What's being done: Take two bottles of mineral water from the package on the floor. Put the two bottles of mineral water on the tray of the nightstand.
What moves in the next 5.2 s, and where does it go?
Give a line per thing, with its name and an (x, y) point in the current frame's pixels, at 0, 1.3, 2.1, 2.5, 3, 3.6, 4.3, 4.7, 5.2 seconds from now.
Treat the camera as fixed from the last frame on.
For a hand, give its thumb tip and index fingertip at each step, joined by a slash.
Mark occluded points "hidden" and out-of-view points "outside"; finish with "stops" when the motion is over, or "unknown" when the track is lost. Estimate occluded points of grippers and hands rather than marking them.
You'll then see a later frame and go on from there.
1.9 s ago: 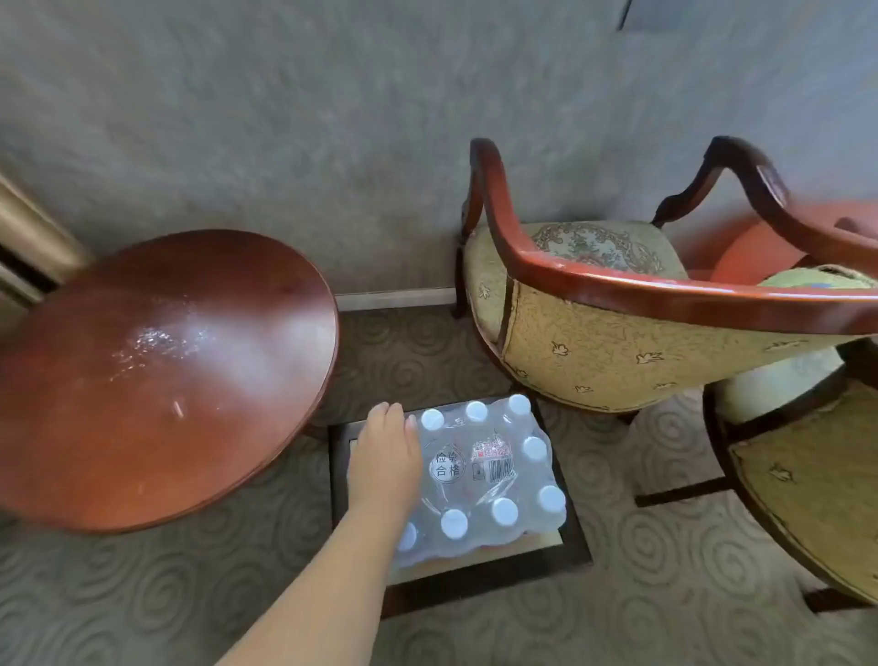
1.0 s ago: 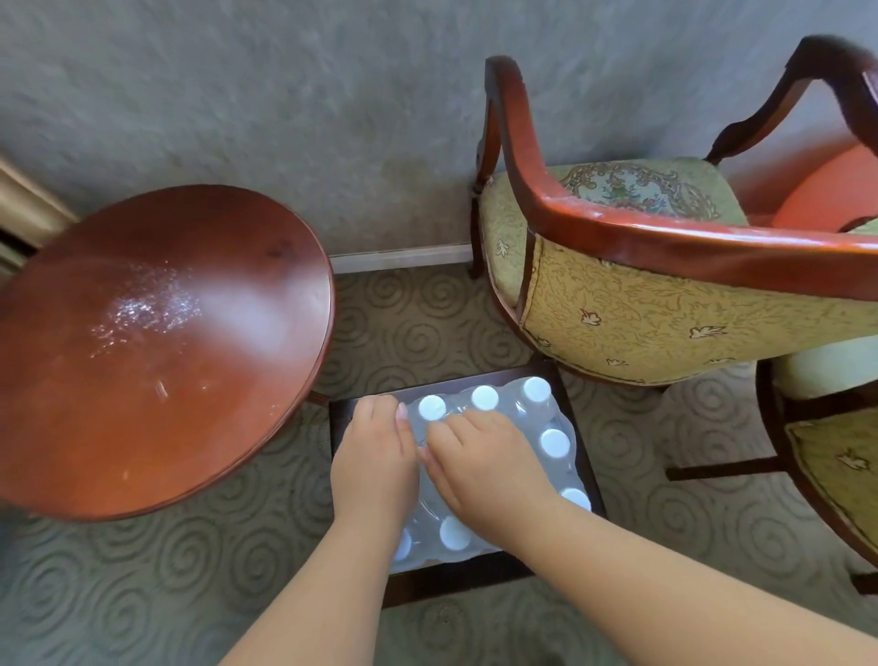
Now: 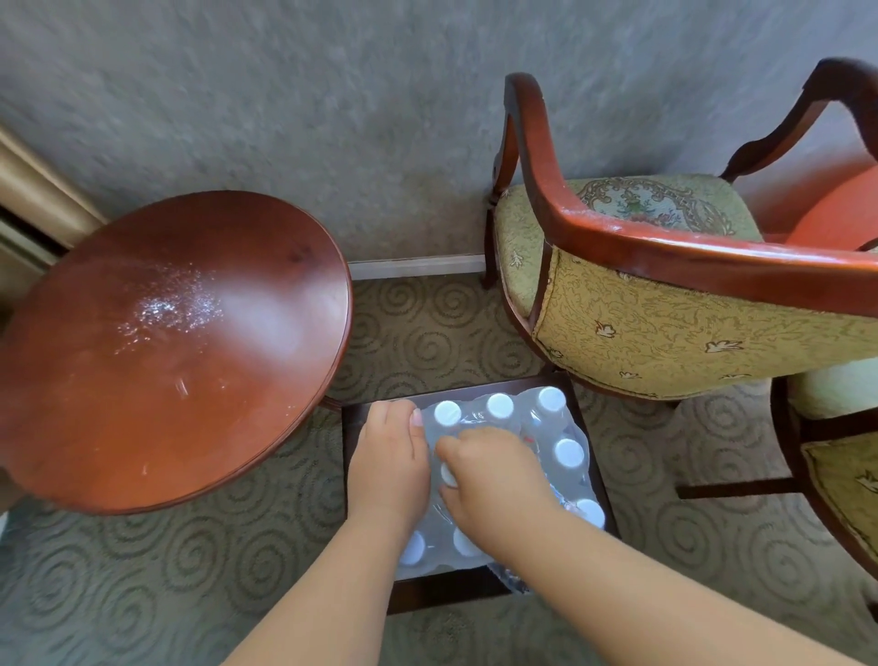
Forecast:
clear water bottle with red label: (449, 477) (382, 451) (391, 454) (390, 469) (388, 468) (375, 465) (200, 629) hidden hidden
clear water bottle with red label: hidden hidden hidden (504, 461) (606, 398) (577, 399) (793, 469) hidden hidden
left hand: (411, 411)/(417, 428) (430, 452)/(384, 423) (448, 468)/(393, 434) (444, 486)/(379, 433) (447, 484)/(385, 438) (443, 481)/(388, 442) (234, 612)/(248, 467) unknown
right hand: (436, 469)/(449, 469) (393, 373)/(436, 414) (489, 482)/(488, 474) (487, 479)/(531, 414) (590, 375)/(621, 353) (539, 450)/(551, 377) (783, 485)/(791, 318) unknown

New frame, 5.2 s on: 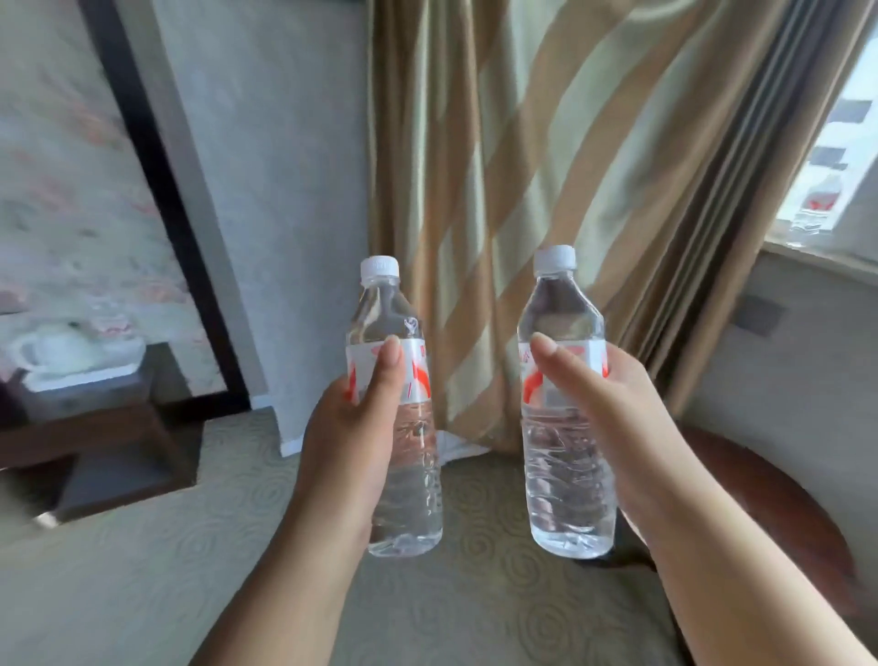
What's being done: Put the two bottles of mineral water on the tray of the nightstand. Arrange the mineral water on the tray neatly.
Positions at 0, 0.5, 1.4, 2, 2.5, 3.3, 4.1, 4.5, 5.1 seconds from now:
clear water bottle with red label: (398, 412) (63, 348) outside outside outside outside (45, 367) (48, 377) (47, 376)
clear water bottle with red label: (564, 408) (191, 317) outside outside outside outside (66, 359) (72, 372) (73, 372)
left hand: (390, 339)/(419, 365) outside/(72, 311) outside outside outside outside (42, 361)/(41, 346) (48, 369)/(46, 354) (2, 367)/(12, 342)
right hand: (539, 345)/(534, 386) (128, 269)/(157, 293) outside outside outside outside (43, 356)/(55, 342) (54, 369)/(62, 354) (30, 344)/(64, 327)

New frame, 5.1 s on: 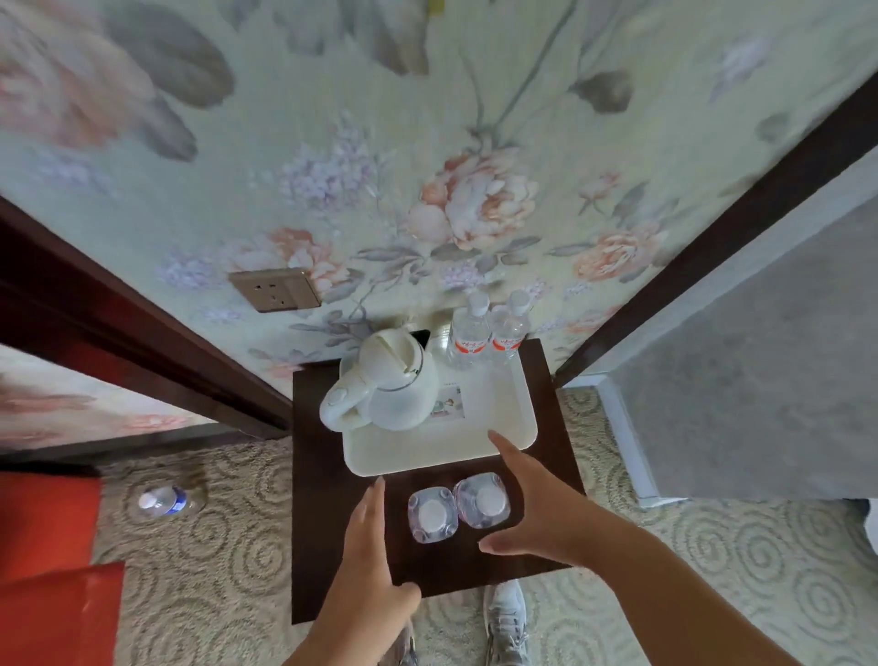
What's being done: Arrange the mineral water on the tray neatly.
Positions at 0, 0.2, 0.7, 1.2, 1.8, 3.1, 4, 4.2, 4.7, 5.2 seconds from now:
clear water bottle with red label: (432, 514) (432, 514) (432, 514) (432, 514) (432, 514) (432, 514) (455, 501) (455, 496) (476, 319) (467, 325)
clear water bottle with red label: (481, 500) (481, 500) (481, 500) (481, 500) (481, 500) (481, 500) (467, 493) (480, 475) (498, 330) (485, 329)
water bottle with white cap: (469, 331) (469, 331) (483, 315) (477, 313) (269, 477) (285, 561) (278, 557) (278, 557) hidden hidden
water bottle with white cap: (508, 328) (508, 328) (501, 325) (509, 314) (315, 467) (313, 562) (333, 536) (333, 536) hidden hidden
left hand: (409, 589)/(385, 471) (371, 496)/(364, 441) (493, 298)/(483, 273) (485, 301)/(477, 302) (238, 453)/(242, 448) (277, 601)/(274, 555) (443, 505)/(441, 506) (450, 444)/(447, 448) (482, 296)/(478, 291) (475, 304)/(465, 300)
right hand: (477, 549)/(488, 426) (507, 432)/(517, 372) (518, 305)/(513, 285) (524, 298)/(521, 292) (329, 434)/(333, 421) (348, 593)/(335, 496) (486, 499)/(479, 488) (501, 442)/(504, 445) (523, 300)/(523, 298) (491, 301)/(503, 293)

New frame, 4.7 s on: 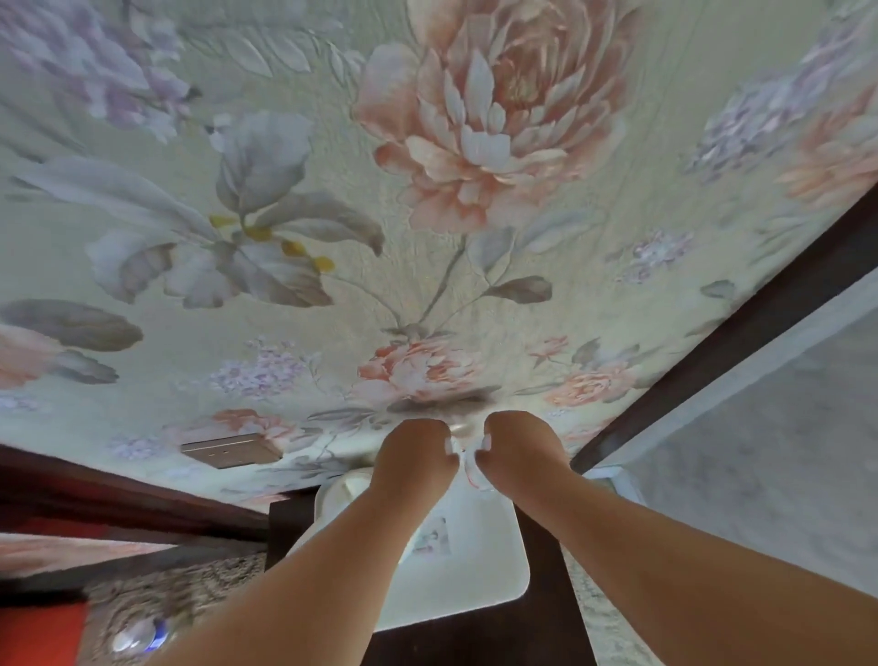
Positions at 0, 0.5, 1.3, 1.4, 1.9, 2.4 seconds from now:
clear water bottle with red label: (451, 453) (446, 456) (442, 471) (442, 468) (442, 471) (455, 468)
left hand: (448, 443)/(447, 433) (446, 445)/(436, 437) (437, 455)/(422, 434) (436, 456)/(422, 437) (436, 450)/(430, 445) (443, 445)/(451, 428)
right hand: (491, 446)/(492, 443) (462, 442)/(475, 430) (486, 442)/(485, 425) stops

